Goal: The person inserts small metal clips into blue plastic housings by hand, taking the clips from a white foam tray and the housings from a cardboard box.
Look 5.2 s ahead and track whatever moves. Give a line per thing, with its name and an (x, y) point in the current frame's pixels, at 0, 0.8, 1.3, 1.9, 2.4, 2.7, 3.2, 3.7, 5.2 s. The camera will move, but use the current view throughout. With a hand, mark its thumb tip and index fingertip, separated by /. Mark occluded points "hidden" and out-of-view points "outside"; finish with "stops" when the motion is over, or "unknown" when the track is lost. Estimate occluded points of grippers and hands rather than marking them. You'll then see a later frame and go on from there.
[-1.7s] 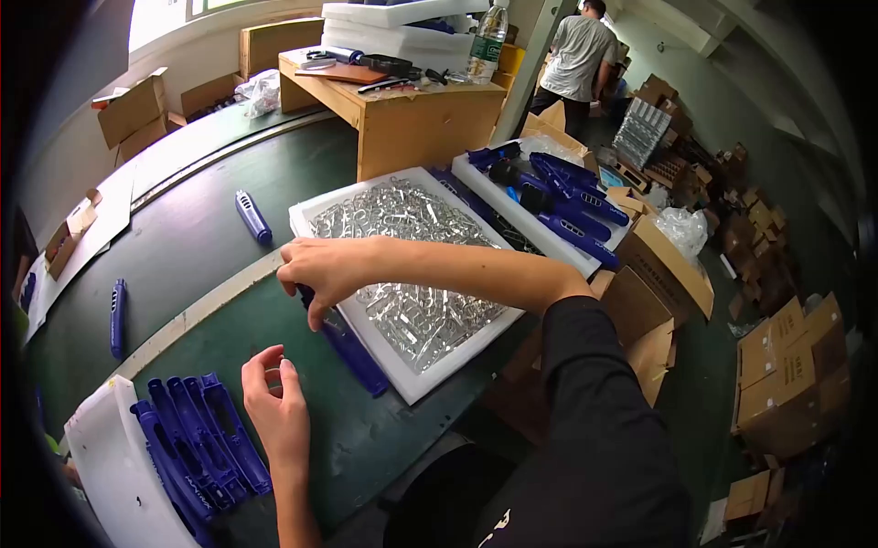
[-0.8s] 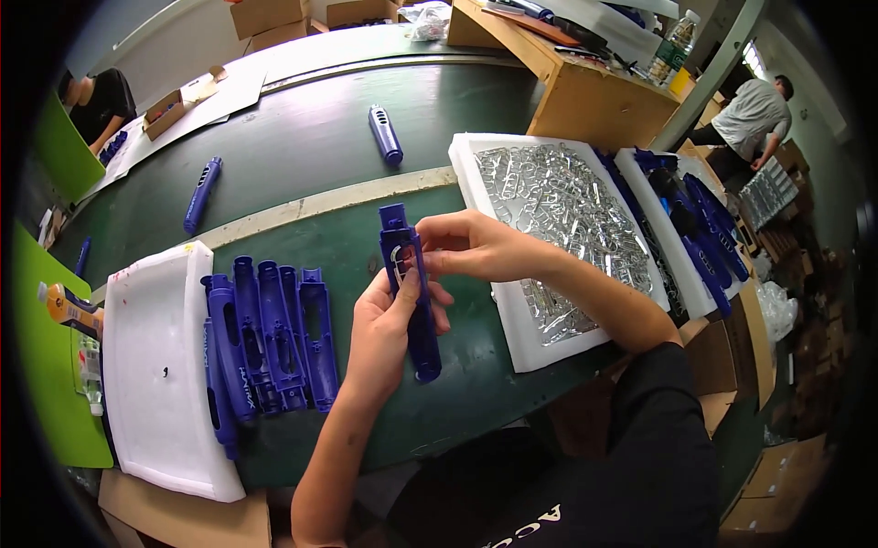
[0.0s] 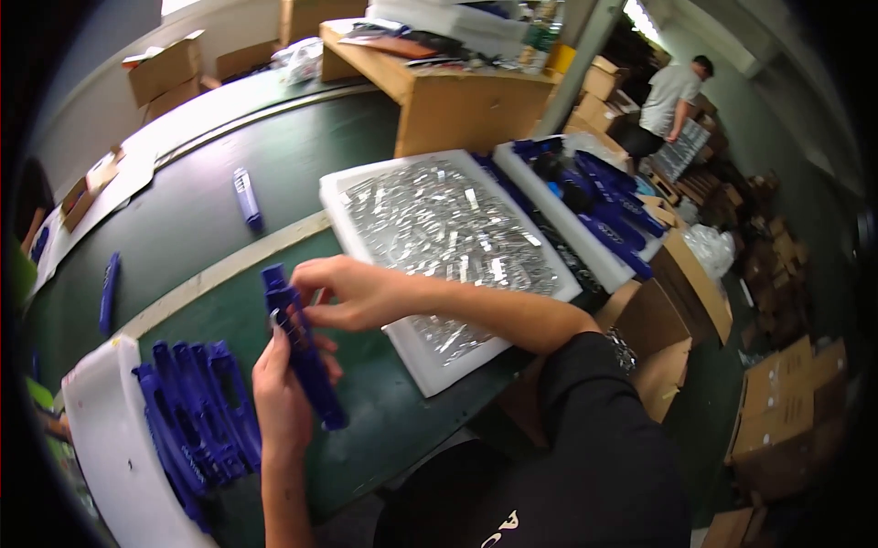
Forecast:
blue plastic housing: (303, 347) (272, 347) (302, 326) (293, 317) (301, 319) (308, 319) (293, 341) (298, 321) (256, 295)
small metal clip: (287, 323) (269, 269) (299, 319) (292, 315) (288, 316) (285, 317) (281, 318) (281, 299) hidden
left hand: (274, 328)/(310, 321) (276, 356)/(268, 318) (317, 360)/(318, 325) (293, 321)/(311, 340) (300, 323)/(318, 335) (305, 318)/(323, 326) (290, 328)/(306, 342) (288, 324)/(305, 322) (297, 328)/(262, 312)
right hand: (301, 319)/(296, 308) (276, 283)/(266, 260) (301, 297)/(299, 290) (297, 308)/(305, 297) (295, 309)/(285, 288) (303, 301)/(287, 278) (282, 317)/(283, 297) (282, 295)/(290, 248) (260, 297)/(256, 292)

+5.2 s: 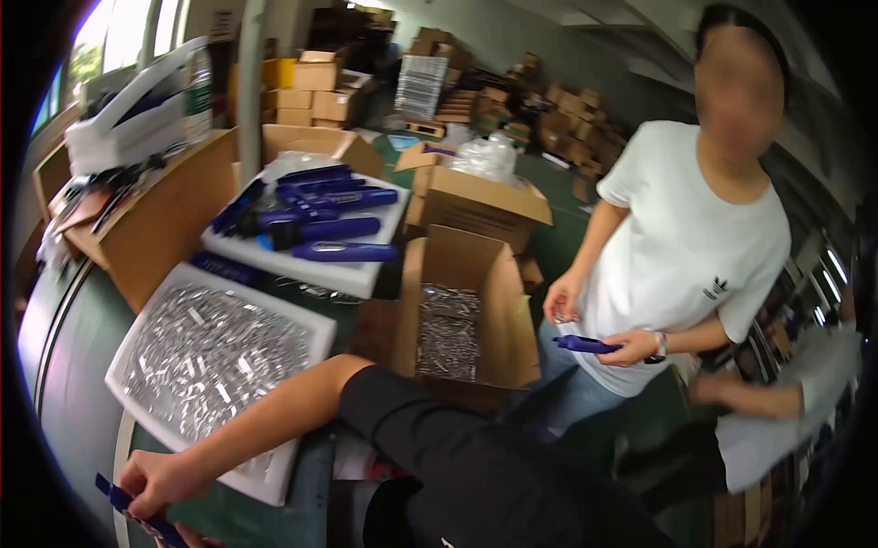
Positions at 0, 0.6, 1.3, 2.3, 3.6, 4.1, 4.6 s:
white foam tray of metal clips: (219, 370) (219, 370) (219, 370) (219, 370) (219, 370) (223, 439) (221, 442)
pair of blue plastic housings: (228, 269) (228, 269) (228, 269) (228, 269) (228, 269) (197, 297) (249, 282)
left hand: (174, 516)/(155, 517) (161, 522)/(177, 515) (166, 527)/(179, 525) (171, 529)/(172, 526) (179, 517)/(179, 525) (184, 518)/(187, 524) (183, 518)/(186, 523)
right hand: (140, 512)/(137, 509) (124, 502)/(126, 498) (120, 492)/(120, 502) (126, 493)/(120, 488) (253, 273)/(259, 272) (224, 290)/(230, 286) (273, 281)/(268, 294)

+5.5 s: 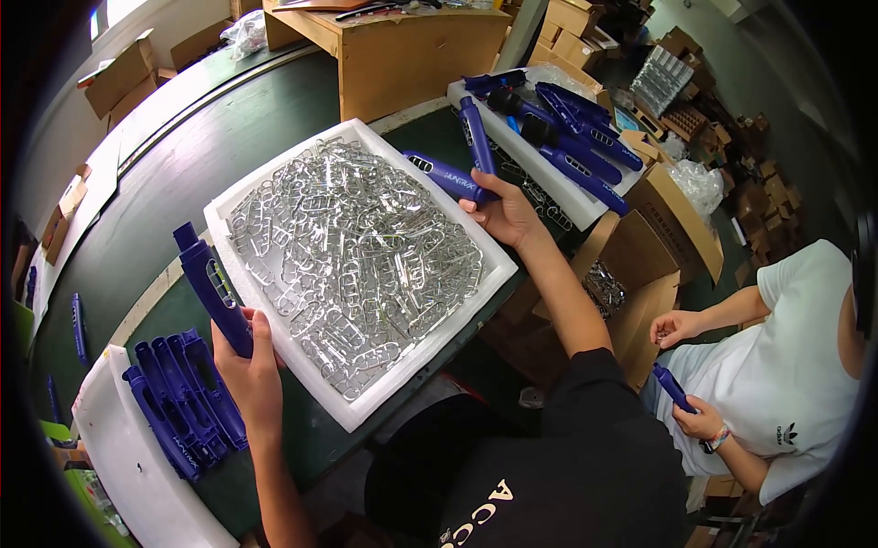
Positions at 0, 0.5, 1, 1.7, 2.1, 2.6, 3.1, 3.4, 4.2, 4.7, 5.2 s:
blue plastic housing: (215, 290) (215, 290) (218, 290) (217, 290) (214, 289) (213, 286) (203, 285) (200, 287) (195, 287) (197, 302) (211, 311)
small metal clip: (219, 284) (221, 283) (222, 281) (221, 283) (220, 282) (220, 280) (207, 279) (202, 279) (198, 278) (192, 283) (190, 298)
pair of blue plastic housings: (464, 162) (529, 146) (520, 161) (504, 163) (471, 170) (474, 185) (465, 187) (462, 186) (461, 191) (450, 188) (461, 189)
left hand: (257, 315)/(254, 316) (256, 313)/(255, 316) (256, 314)/(254, 315) (256, 314)/(253, 314) (255, 314)/(252, 311) (252, 313)/(252, 311) (240, 311)/(241, 308) (235, 309)/(236, 304) (231, 310)/(232, 303) (217, 310)/(223, 301) (215, 318)/(213, 301)
right hand: (483, 163)/(477, 184) (524, 200)/(533, 188) (510, 216)/(524, 202) (483, 191)/(489, 187) (476, 197)/(480, 199) (475, 184)/(491, 211) (470, 189)/(493, 190) (472, 188)/(490, 191) (477, 191)/(485, 197) (476, 188)/(483, 197) (494, 188)/(500, 194)

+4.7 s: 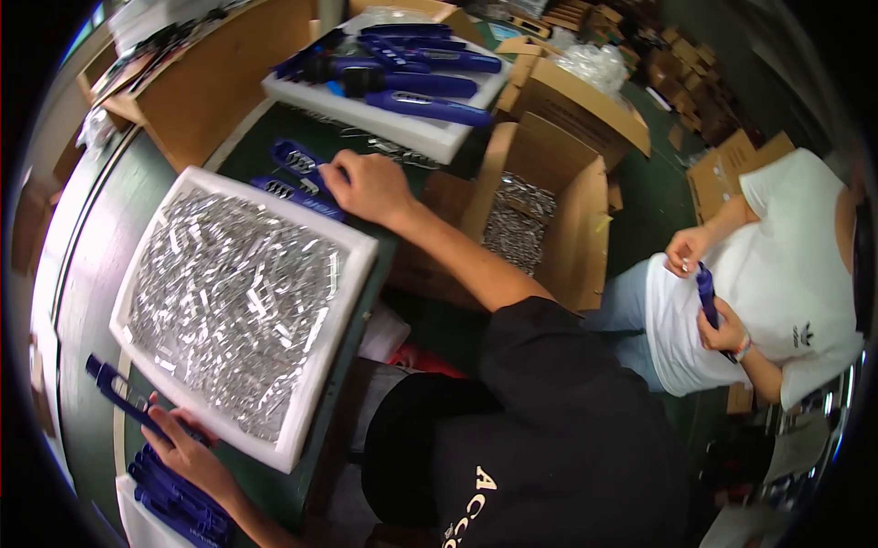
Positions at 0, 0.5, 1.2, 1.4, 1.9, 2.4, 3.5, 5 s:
blue plastic housing: (140, 406) (145, 412) (147, 405) (146, 405) (139, 423) (135, 436) (122, 417) (62, 407)
small metal clip: (129, 392) (127, 409) (134, 400) (135, 400) (130, 411) (128, 421) hidden (55, 394)
pair of blue plastic housings: (302, 182) (315, 177) (313, 175) (330, 163) (252, 210) stops
left hand: (155, 406)/(160, 392) (151, 416)/(147, 400) (162, 410)/(155, 396) (162, 407)/(156, 395) (166, 400)/(165, 394) (167, 411)/(171, 371) (175, 398)/(152, 365) (183, 413)/(161, 413)
right hand: (328, 169)/(343, 174) (346, 160)/(356, 163) (342, 196)/(360, 171) (361, 179)/(380, 161) (264, 242)/(261, 234) (171, 362)/(159, 341) (166, 396)/(144, 340) (171, 323)/(164, 305)

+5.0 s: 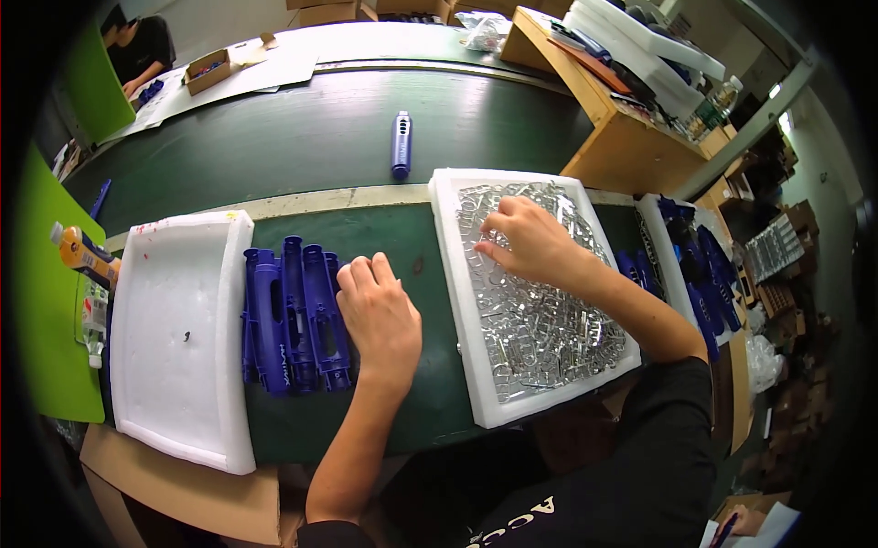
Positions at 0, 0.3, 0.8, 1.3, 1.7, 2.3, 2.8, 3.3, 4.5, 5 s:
blue plastic housing: (328, 318) (377, 327) (381, 322) (385, 316) (419, 309) (413, 289) (456, 276) (494, 287) (477, 283) (502, 268)
small metal clip: hidden (519, 241) (548, 267) (549, 272) (524, 272) (502, 279) (465, 275) (493, 289) hidden (503, 262)
left hand: (394, 285)/(380, 262) (391, 292)/(394, 259) (383, 296)/(366, 253) (415, 277)/(373, 270) (423, 264)/(434, 259) (416, 274)/(428, 265) (452, 306)/(465, 279) (482, 300)/(484, 307) (469, 293)/(478, 288) (500, 313)/(483, 251)
right hand: (481, 240)/(485, 224) (523, 230)/(524, 223) (561, 252)/(557, 240) (562, 261)/(557, 251) (541, 257)/(536, 244) (516, 258)/(513, 242) (472, 260)/(481, 246) (506, 272)/(509, 231) (474, 263)/(468, 226) (528, 267)/(519, 245)

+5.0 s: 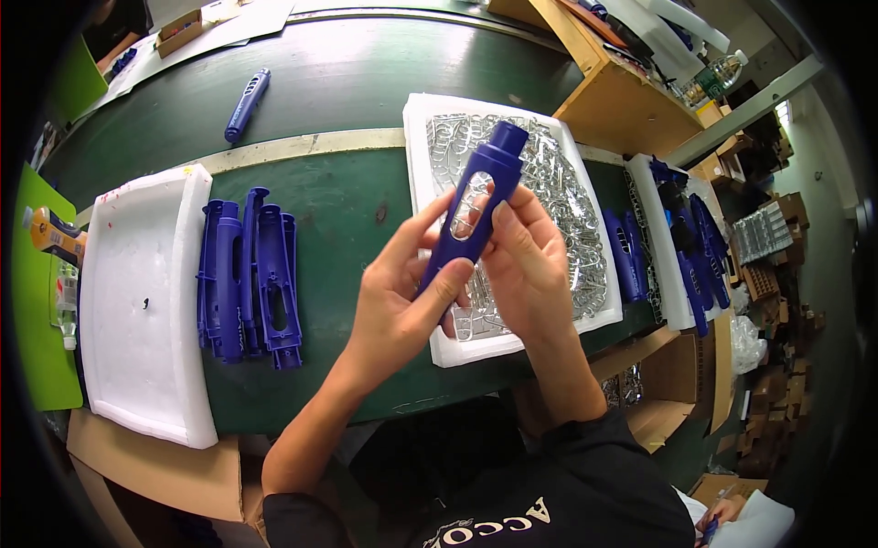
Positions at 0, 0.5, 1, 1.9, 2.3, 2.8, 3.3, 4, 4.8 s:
blue plastic housing: (471, 212) (494, 225) (409, 187) (361, 97) stops
small metal clip: (472, 205) (495, 226) (418, 171) (380, 98) (367, 74) stops
blue plastic housing: hidden hidden hidden hidden hidden (264, 255) (422, 240) (405, 223) (458, 240)
small metal clip: hidden hidden hidden hidden hidden (497, 456) (530, 304) (452, 293) (470, 242)
left hand: (468, 266)/(451, 195) (479, 288)/(463, 206) (453, 260)/(373, 179) (389, 243)/(379, 213) (321, 218)/(297, 209) (277, 229)/(263, 200) (432, 302)/(468, 276) (392, 229)/(403, 201) (442, 283)/(458, 238)
right hand: (502, 213)/(493, 189) (512, 239)/(492, 202) (404, 209)/(442, 143) (482, 344)/(498, 328) (457, 391)/(452, 377) (502, 449)/(493, 446) (540, 293)/(519, 292) (479, 286)/(460, 279) (498, 237)/(506, 225)

